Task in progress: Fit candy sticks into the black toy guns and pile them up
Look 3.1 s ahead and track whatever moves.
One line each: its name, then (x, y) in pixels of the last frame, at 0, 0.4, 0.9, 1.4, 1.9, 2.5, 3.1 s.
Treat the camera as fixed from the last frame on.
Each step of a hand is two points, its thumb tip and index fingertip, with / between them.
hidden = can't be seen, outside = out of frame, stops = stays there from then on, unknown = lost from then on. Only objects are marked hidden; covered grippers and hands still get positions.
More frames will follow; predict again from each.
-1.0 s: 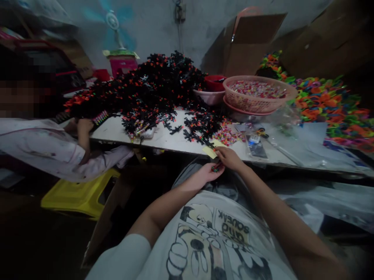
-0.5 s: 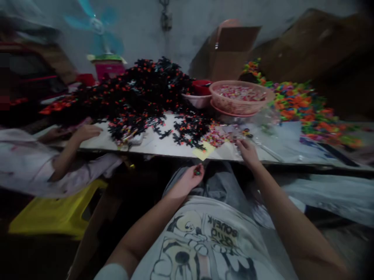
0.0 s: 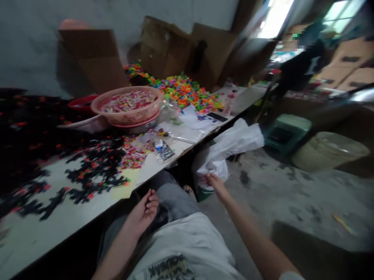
left hand: (150, 195)/(150, 194) (202, 167)/(204, 168) (212, 174)/(213, 171) (182, 183)/(190, 178) (130, 192)/(134, 185) (109, 196)/(111, 189) (106, 196)/(107, 189)
right hand: (206, 171)/(204, 176) (209, 169)/(205, 167) (211, 167)/(207, 168) (197, 155)/(197, 166) (168, 142)/(170, 144) (169, 146)/(168, 146) (170, 145)/(169, 145)

